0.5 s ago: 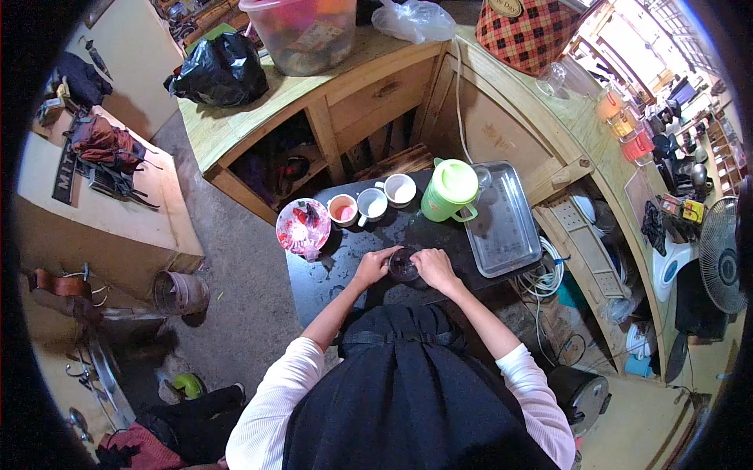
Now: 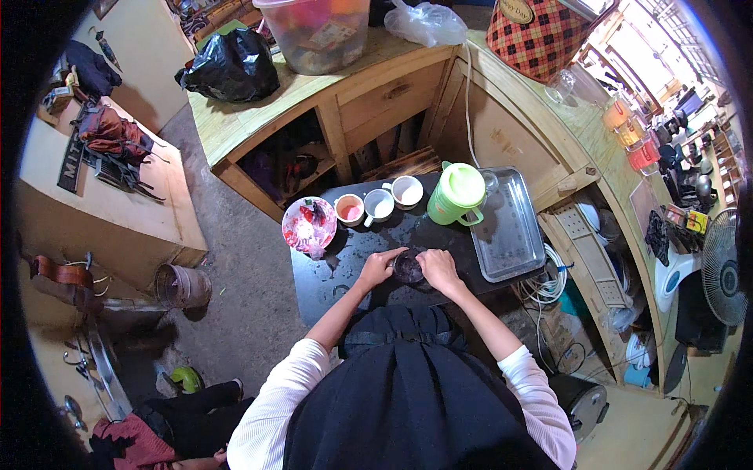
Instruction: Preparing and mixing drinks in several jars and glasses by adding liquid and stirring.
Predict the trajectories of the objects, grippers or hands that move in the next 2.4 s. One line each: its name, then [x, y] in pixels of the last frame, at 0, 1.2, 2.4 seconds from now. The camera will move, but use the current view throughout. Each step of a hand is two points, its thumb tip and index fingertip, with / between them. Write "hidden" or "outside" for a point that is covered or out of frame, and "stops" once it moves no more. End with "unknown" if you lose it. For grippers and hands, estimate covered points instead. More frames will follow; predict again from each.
right hand: [421, 261]/[426, 263] [434, 267]/[434, 265] [461, 267]/[456, 276]

